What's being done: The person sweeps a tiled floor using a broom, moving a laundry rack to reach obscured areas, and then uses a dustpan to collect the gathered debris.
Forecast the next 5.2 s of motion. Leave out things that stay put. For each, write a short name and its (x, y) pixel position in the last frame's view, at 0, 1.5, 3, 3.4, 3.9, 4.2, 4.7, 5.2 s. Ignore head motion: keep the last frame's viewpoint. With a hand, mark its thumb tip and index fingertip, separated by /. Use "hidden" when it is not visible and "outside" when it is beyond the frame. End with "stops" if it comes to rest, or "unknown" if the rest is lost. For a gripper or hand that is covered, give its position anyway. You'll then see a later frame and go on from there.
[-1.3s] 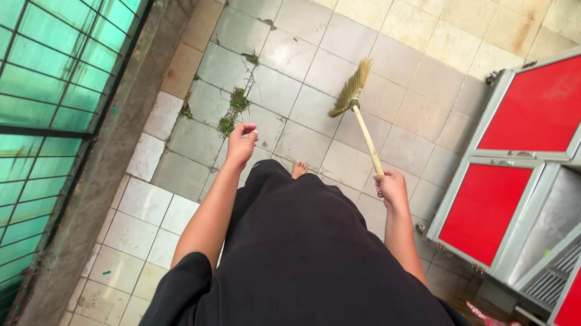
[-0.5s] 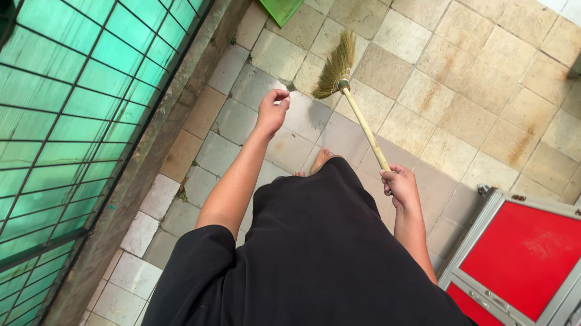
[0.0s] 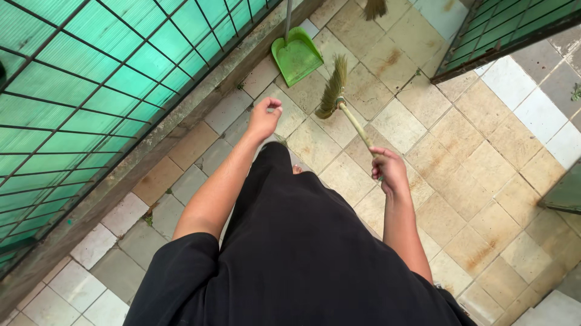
straw broom with wooden handle: (348, 114) (332, 54) outside outside outside outside outside outside
green long-handled dustpan: (296, 56) (264, 80) outside outside outside outside outside outside
left hand: (279, 107)/(279, 103) (237, 117)/(221, 117) outside outside outside outside outside outside
right hand: (374, 158)/(370, 149) (328, 27)/(338, 26) outside outside outside outside outside outside

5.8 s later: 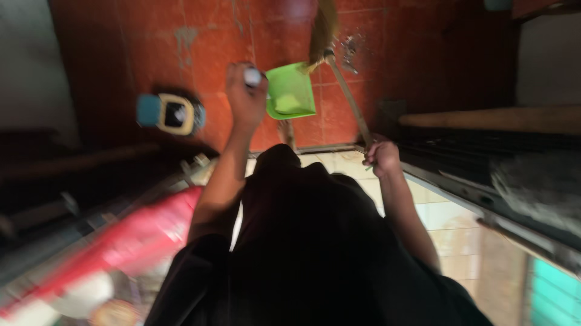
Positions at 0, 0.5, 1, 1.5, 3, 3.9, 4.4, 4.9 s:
straw broom with wooden handle: (338, 76) outside outside (361, 34) (318, 12) (352, 59) (296, 37) outside
green long-handled dustpan: (290, 91) outside outside outside outside outside outside outside
left hand: (262, 78)/(255, 72) outside outside outside outside outside outside outside
right hand: (372, 149)/(370, 142) (317, 23)/(315, 18) (347, 31)/(350, 24) (358, 96)/(359, 93) (333, 89)/(337, 81) (347, 97)/(344, 100) (315, 94)/(317, 92) (392, 70)/(393, 64)

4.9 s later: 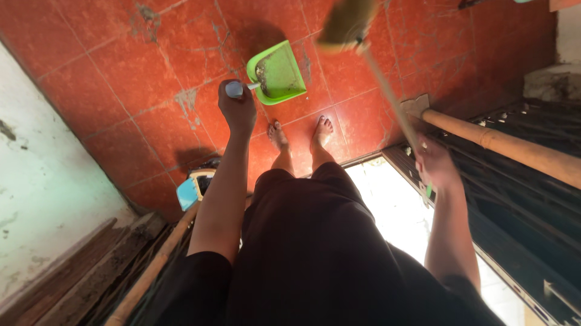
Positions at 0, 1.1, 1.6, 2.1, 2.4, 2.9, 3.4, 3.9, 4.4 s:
straw broom with wooden handle: (372, 65) (405, 12) outside (330, 72) (303, 42) (277, 35) (319, 88) (392, 57) (306, 128)
green long-handled dustpan: (276, 73) (270, 68) (261, 61) (264, 85) (251, 99) (242, 113) (249, 122) (256, 123) (246, 133)
left hand: (243, 85)/(238, 84) (235, 96)/(230, 94) (244, 105)/(238, 106) (242, 115)/(237, 117) (238, 133)/(233, 135) (240, 145)/(234, 147) (238, 139)/(233, 141) stops
right hand: (415, 151)/(415, 137) (419, 98)/(418, 95) (351, 20)/(351, 20) (389, 110)/(383, 97) (383, 83)/(375, 66) (329, 59)/(329, 53) (412, 133)/(405, 116) (396, 113)/(404, 114) (358, 162)/(355, 149)

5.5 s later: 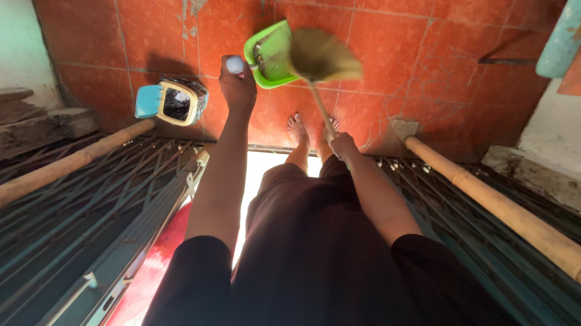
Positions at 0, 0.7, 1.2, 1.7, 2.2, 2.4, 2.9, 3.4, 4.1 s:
straw broom with wooden handle: (316, 94) (389, 70) (326, 94) (351, 58) (330, 47) (312, 101) (319, 73) (308, 105) (301, 69)
green long-handled dustpan: (271, 55) (259, 70) (244, 95) (243, 105) (256, 127) (258, 132) (253, 152) (255, 177) (258, 217)
left hand: (246, 61)/(239, 59) (228, 86)/(221, 85) (229, 114)/(222, 115) (232, 125)/(226, 126) (257, 146)/(250, 149) (259, 144)/(249, 146) (250, 177)/(243, 179) (257, 198)/(250, 202) (268, 251)/(267, 253)
right hand: (334, 140)/(330, 140) (414, 153)/(418, 137) (361, 130)/(362, 128) (449, 99)/(446, 90) (372, 69)/(367, 70) (363, 106)/(359, 104) (432, 68)/(422, 55) (347, 106)/(347, 110) (380, 69)/(380, 62)

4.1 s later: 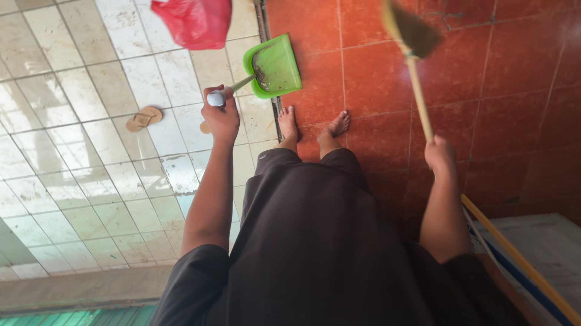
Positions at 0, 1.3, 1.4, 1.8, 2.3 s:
straw broom with wooden handle: (414, 74) (387, 63) (417, 59) (357, 24) (274, 97)
green long-handled dustpan: (272, 66) (250, 49) (254, 41) (241, 48) (228, 62)
left hand: (229, 91)/(224, 90) (205, 70)/(202, 70) (207, 66)/(203, 68) (197, 75)/(191, 77) (196, 76)/(189, 75)
right hand: (430, 142)/(430, 141) (417, 142)/(428, 130) (423, 117)/(430, 111) (367, 65)/(367, 65) (333, 137)/(330, 127)

